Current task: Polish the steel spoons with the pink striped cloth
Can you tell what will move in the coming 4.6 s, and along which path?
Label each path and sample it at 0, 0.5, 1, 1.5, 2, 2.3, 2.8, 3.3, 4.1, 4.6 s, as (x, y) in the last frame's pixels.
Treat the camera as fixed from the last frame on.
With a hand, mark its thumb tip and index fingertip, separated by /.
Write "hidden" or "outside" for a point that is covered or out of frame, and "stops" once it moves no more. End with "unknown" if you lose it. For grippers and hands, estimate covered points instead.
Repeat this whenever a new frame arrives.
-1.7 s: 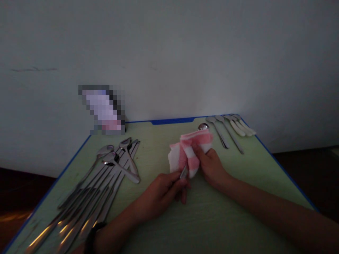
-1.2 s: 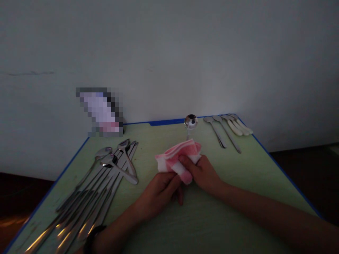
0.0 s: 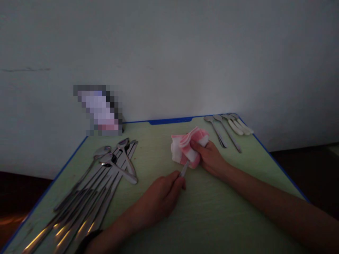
pink and white striped cloth: (189, 147) (185, 153) (183, 156) (174, 157) (188, 152) stops
round steel soup spoon: (187, 164) (185, 164) (163, 141) (185, 152) (230, 124) (228, 129) (228, 130) (228, 130) (216, 133) (209, 134)
short steel spoon: (215, 131) (215, 131) (215, 131) (215, 131) (215, 131) (215, 131) (215, 131) (211, 128) (204, 130) (204, 131)
left hand: (184, 180)/(183, 191) (184, 178)/(184, 188) (163, 157)/(167, 168) (181, 175)/(180, 175) (202, 141)/(199, 145) (210, 128)/(206, 122) (216, 128)/(209, 129) (213, 125)/(209, 132) (207, 129)/(203, 139) (202, 131)/(197, 138)
right hand: (191, 142)/(189, 142) (195, 143)/(191, 156) (188, 149)/(189, 140) (180, 160)/(178, 163) (223, 123)/(228, 130) (222, 127)/(225, 131) (223, 127)/(227, 131) (223, 127)/(225, 131) (215, 127)/(215, 133) (209, 128)/(209, 135)

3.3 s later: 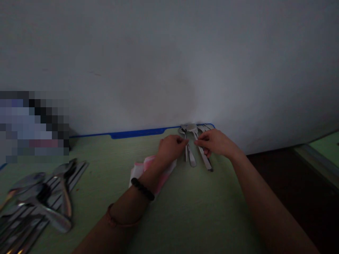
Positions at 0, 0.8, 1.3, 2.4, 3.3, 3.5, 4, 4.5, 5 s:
round steel soup spoon: (201, 147) (190, 148) (182, 150) (177, 148) (177, 148) (176, 147) (164, 145) (162, 147) (175, 150)
short steel spoon: (185, 143) (177, 146) (176, 148) (175, 149) (176, 151) (176, 150) (176, 150) (175, 148) (189, 146)
short steel spoon: (190, 149) (190, 149) (190, 149) (190, 149) (189, 146) (188, 146) (183, 146) (176, 148) (189, 146)
left hand: (188, 140)/(184, 146) (180, 144)/(176, 156) (175, 147)/(169, 155) (173, 143)/(174, 147) (180, 147)/(174, 149) (179, 146)/(173, 153) (168, 144)/(163, 153) (167, 147)/(161, 155) (180, 150)/(174, 158)
right hand: (196, 143)/(199, 148) (189, 143)/(189, 149) (182, 144)/(183, 151) (175, 148)/(179, 152) (189, 150)/(195, 151) (189, 151)/(194, 154) (184, 152)/(188, 157) (175, 152)/(183, 154) (191, 151)/(195, 154)

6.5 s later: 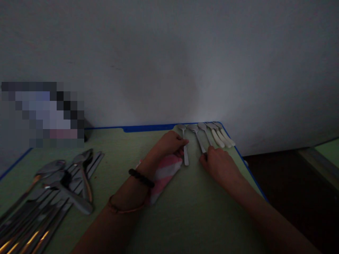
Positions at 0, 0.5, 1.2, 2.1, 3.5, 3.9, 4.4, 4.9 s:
round steel soup spoon: (185, 144) (192, 143) (188, 144) (192, 137) (200, 142) stops
left hand: (188, 143)/(185, 150) (195, 142)/(193, 149) (192, 143)/(188, 150) (196, 137)/(194, 140) (190, 136)/(190, 138) stops
right hand: (204, 155)/(208, 158) (204, 156)/(209, 157) (196, 135)/(198, 136) (195, 144)/(197, 144) (201, 141)/(204, 140) (202, 144)/(205, 142) (200, 143)/(204, 142) (201, 144)/(205, 145)

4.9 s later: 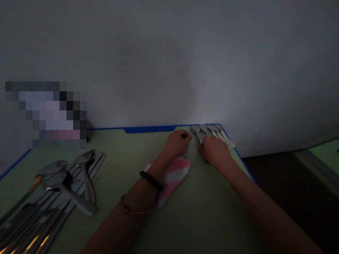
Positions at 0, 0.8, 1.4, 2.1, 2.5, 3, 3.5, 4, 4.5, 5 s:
pink and white striped cloth: (171, 178) (171, 178) (155, 189) (159, 187) (159, 187) (159, 187) (159, 187) (159, 187) (157, 186) (160, 164)
round steel soup spoon: (36, 183) (36, 183) (36, 183) (40, 181) (43, 181) (72, 172) (76, 170) (80, 167) (85, 164) (130, 170)
wide-handled steel spoon: (71, 194) (71, 194) (71, 194) (71, 194) (71, 194) (71, 194) (62, 214) (38, 215) hidden hidden
left hand: (191, 138)/(191, 140) (192, 139)/(192, 143) (133, 176)/(137, 166) unknown
right hand: (202, 146)/(206, 146) (204, 142)/(209, 144) (160, 170)/(159, 170) (161, 171)/(160, 168) (161, 171)/(160, 168) (161, 171)/(161, 168) (160, 172)/(160, 168) (161, 172)/(160, 168) (156, 184)/(158, 170) (168, 165)/(163, 148)

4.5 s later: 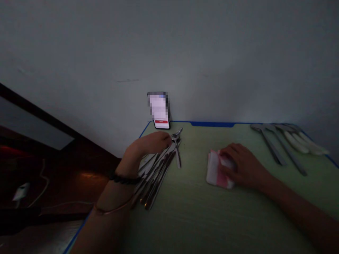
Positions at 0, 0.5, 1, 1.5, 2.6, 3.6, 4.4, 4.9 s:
pink and white striped cloth: (220, 169) (223, 151) (228, 150) (234, 153) (221, 150) (227, 157) (236, 144) (236, 143)
round steel soup spoon: (171, 140) (200, 150) (217, 153) (213, 150) (213, 169) (219, 172) (222, 162) (228, 163)
left hand: (171, 143)/(170, 148) (200, 154)/(197, 159) (219, 165)/(221, 168) (215, 162)/(216, 169) (220, 172)/(220, 181) (223, 177)/(221, 187) (221, 171)/(222, 181) (223, 175)/(224, 186)
right hand: (221, 167)/(220, 156) (230, 153)/(225, 138) (236, 147)/(234, 138) (243, 141)/(244, 140) (226, 152)/(228, 142) (229, 157)/(225, 153) (245, 137)/(234, 141) (244, 136)/(236, 144)

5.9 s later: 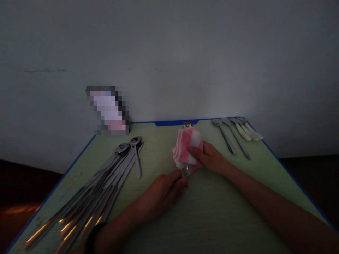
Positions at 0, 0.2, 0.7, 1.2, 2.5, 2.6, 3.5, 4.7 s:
pink and white striped cloth: (188, 148) (192, 144) (194, 140) (196, 140) (192, 144) (188, 146) (181, 152) (190, 144)
round steel soup spoon: (186, 159) (188, 160) (191, 161) (192, 162) (192, 157) (191, 153) (186, 147) (190, 157)
left hand: (187, 182)/(182, 193) (187, 182)/(181, 194) (187, 187)/(180, 200) (184, 186)/(186, 195) (187, 180)/(183, 191) (186, 178)/(183, 191) (184, 173)/(179, 192) (185, 176)/(181, 190)
right hand: (190, 148)/(190, 152) (195, 141)/(194, 149) (197, 142)/(193, 142) (199, 137)/(195, 138) (197, 141)/(193, 150) (191, 146)/(191, 154) (185, 154)/(187, 161) (196, 140)/(190, 145)

